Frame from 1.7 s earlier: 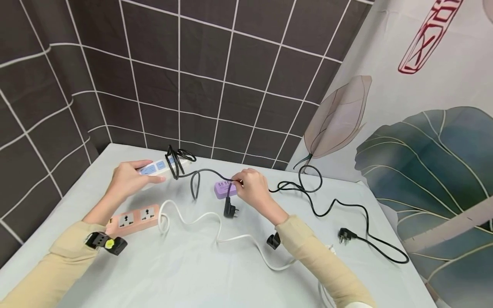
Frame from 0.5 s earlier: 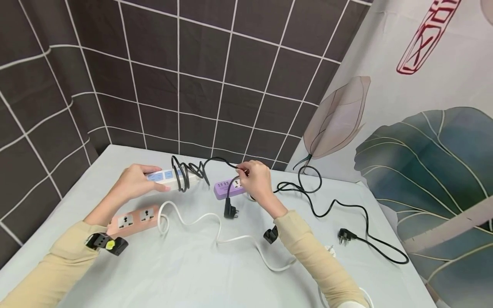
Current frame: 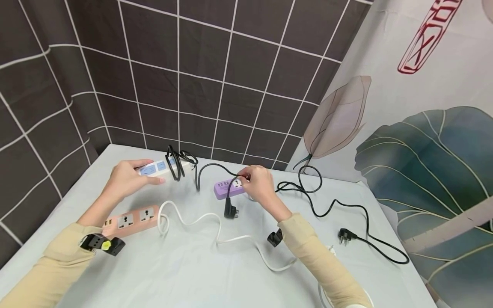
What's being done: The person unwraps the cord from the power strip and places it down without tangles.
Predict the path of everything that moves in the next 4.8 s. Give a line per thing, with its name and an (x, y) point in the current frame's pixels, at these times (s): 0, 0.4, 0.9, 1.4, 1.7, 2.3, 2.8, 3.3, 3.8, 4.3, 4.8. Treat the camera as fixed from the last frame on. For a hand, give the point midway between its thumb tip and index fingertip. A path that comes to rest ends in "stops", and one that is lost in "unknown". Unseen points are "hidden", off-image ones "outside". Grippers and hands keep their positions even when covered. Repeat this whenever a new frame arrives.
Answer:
white and blue power strip with black cord: (162, 167) (161, 164) (164, 165) (172, 165) (177, 167) (178, 167) (171, 165) (169, 169) (163, 168) (156, 165) (151, 162)
left hand: (159, 170) (159, 167) (162, 168) (169, 169) (174, 170) (175, 170) (168, 167) (168, 171) (162, 171) (154, 168) (149, 164)
right hand: (242, 177) (243, 191) (233, 188) (216, 175) (206, 175) (205, 180) (204, 177) (211, 168) (216, 161) (224, 164) (229, 171)

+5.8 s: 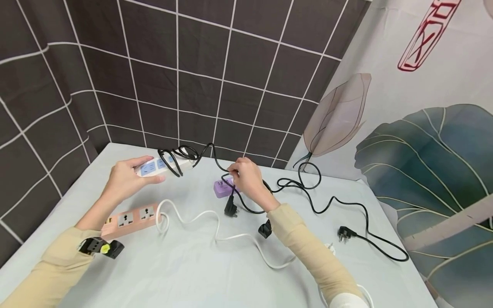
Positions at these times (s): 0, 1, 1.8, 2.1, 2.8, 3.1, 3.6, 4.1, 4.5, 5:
white and blue power strip with black cord: (162, 164) (170, 175) (168, 175) (161, 173) (149, 166) (143, 162) (140, 160) (151, 159) (161, 158) (171, 161)
left hand: (159, 167) (166, 177) (163, 177) (157, 175) (147, 169) (142, 165) (139, 162) (148, 161) (159, 161) (168, 164)
right hand: (234, 171) (235, 164) (241, 156) (243, 157) (251, 168) (253, 173) (252, 182) (243, 190) (233, 170) (213, 162)

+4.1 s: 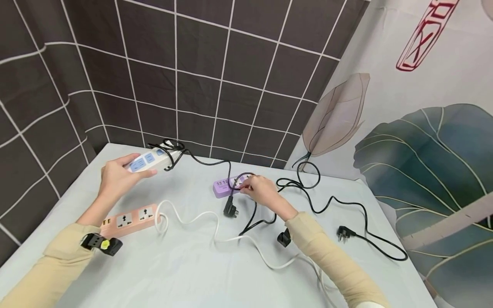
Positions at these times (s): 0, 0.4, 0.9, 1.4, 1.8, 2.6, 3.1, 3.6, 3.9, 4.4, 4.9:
white and blue power strip with black cord: (149, 159) (160, 159) (170, 161) (173, 164) (167, 163) (170, 166) (160, 166) (151, 158) (154, 157) (171, 162) (178, 166)
left hand: (147, 161) (157, 161) (167, 164) (169, 166) (164, 166) (168, 169) (158, 168) (148, 161) (151, 159) (167, 165) (175, 170)
right hand: (243, 190) (232, 170) (212, 162) (212, 167) (214, 176) (224, 161) (232, 166) (234, 179) (227, 179) (220, 173) (222, 166)

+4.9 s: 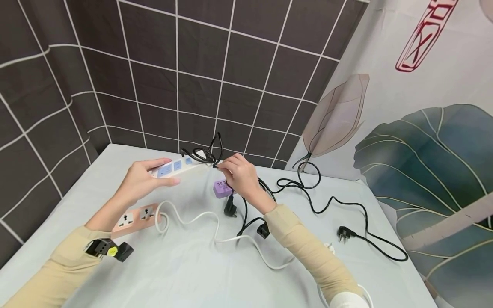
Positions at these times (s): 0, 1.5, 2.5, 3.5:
white and blue power strip with black cord: (179, 166) (134, 173) (106, 171) (101, 173)
left hand: (176, 169) (129, 174) (99, 174) (118, 163)
right hand: (222, 166) (244, 156) (245, 184) (229, 183)

